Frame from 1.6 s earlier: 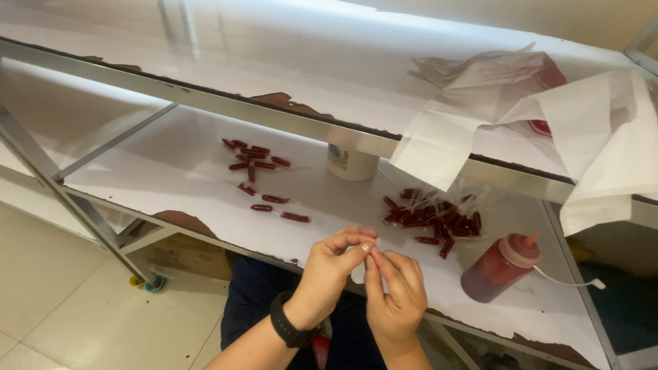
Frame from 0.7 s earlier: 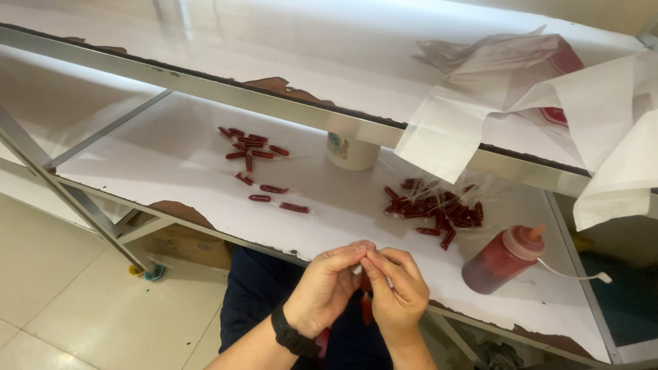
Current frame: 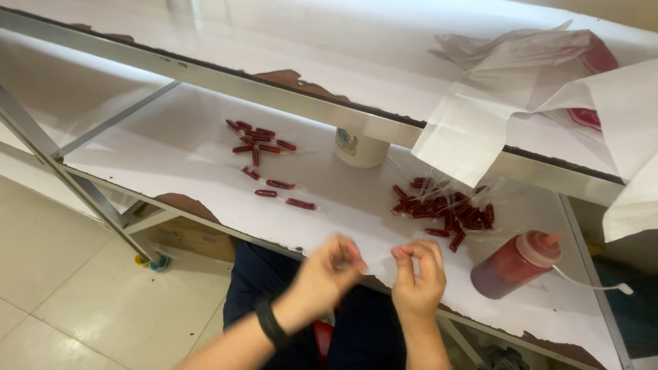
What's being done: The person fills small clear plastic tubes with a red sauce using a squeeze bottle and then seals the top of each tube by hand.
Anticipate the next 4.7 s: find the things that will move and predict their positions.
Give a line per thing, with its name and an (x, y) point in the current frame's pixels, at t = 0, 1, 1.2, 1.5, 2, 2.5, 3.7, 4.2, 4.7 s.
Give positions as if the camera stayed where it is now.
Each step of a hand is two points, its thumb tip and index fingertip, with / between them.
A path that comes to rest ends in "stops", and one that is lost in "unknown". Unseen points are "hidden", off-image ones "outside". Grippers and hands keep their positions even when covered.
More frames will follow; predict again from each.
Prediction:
clear plastic tube of red sauce: (266, 181) (300, 180) (348, 234) (354, 269) (384, 288) (421, 277) (392, 285) (388, 297) (388, 279)
left hand: (364, 267)/(358, 258) (301, 148)/(298, 145) (338, 173)/(342, 168) (373, 214)/(380, 191) (405, 228)/(415, 235) (410, 216)/(425, 226) (396, 231)/(389, 225) (394, 236)/(387, 233) (391, 230)/(399, 234)
right hand: (402, 250)/(409, 254) (378, 240)/(379, 232) (364, 211)/(368, 194) (380, 205)/(378, 201) (410, 205)/(407, 205) (483, 223)/(436, 212) (401, 253)/(386, 240) (401, 253)/(381, 251) (388, 259)/(383, 245)

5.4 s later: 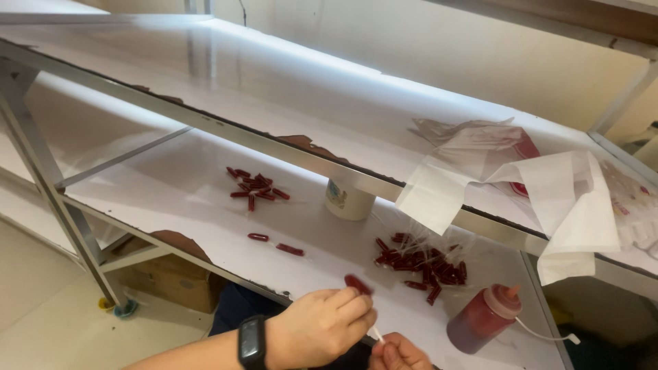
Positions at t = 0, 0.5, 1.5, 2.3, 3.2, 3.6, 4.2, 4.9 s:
clear plastic tube of red sauce: (360, 290) (377, 353) (377, 287) (356, 308) (318, 326) (292, 187) stops
clear plastic tube of red sauce: (276, 244) (276, 244) (276, 244) (276, 244) (276, 244) (276, 244) (320, 241) (364, 262)
left hand: (353, 332)/(368, 316) (378, 360)/(383, 358) (366, 279)/(375, 278) (348, 281)/(362, 284) (339, 295)/(337, 289) (304, 229)/(312, 225) (316, 228)/(320, 229) (374, 265)/(375, 258)
right hand: (374, 324)/(368, 331) (384, 336)/(376, 339) (367, 289)/(373, 283) (356, 295)/(361, 287) (392, 297)/(392, 292) (410, 308)/(405, 307) (353, 279)/(355, 270) (376, 249)/(374, 246)

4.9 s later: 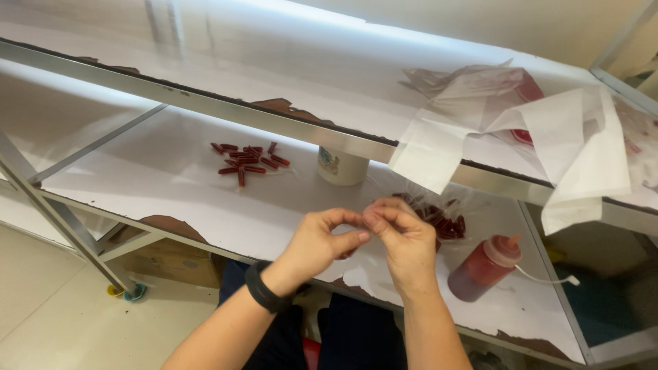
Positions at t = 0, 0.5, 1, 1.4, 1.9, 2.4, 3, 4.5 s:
clear plastic tube of red sauce: (360, 234) (380, 281) (394, 283) (387, 265) (381, 286) (345, 300) (419, 297) (375, 291)
left hand: (367, 235)/(368, 227) (388, 232)/(397, 241) (375, 233)/(388, 242) (368, 225)/(365, 226) (374, 238)/(372, 239) (369, 265)/(371, 263) stops
right hand: (369, 218)/(367, 215) (391, 213)/(389, 212) (417, 233)/(386, 238) (379, 258)/(392, 238) (381, 258)/(366, 257) (379, 287)/(372, 254) (368, 283)/(353, 283) (374, 271)/(382, 269)

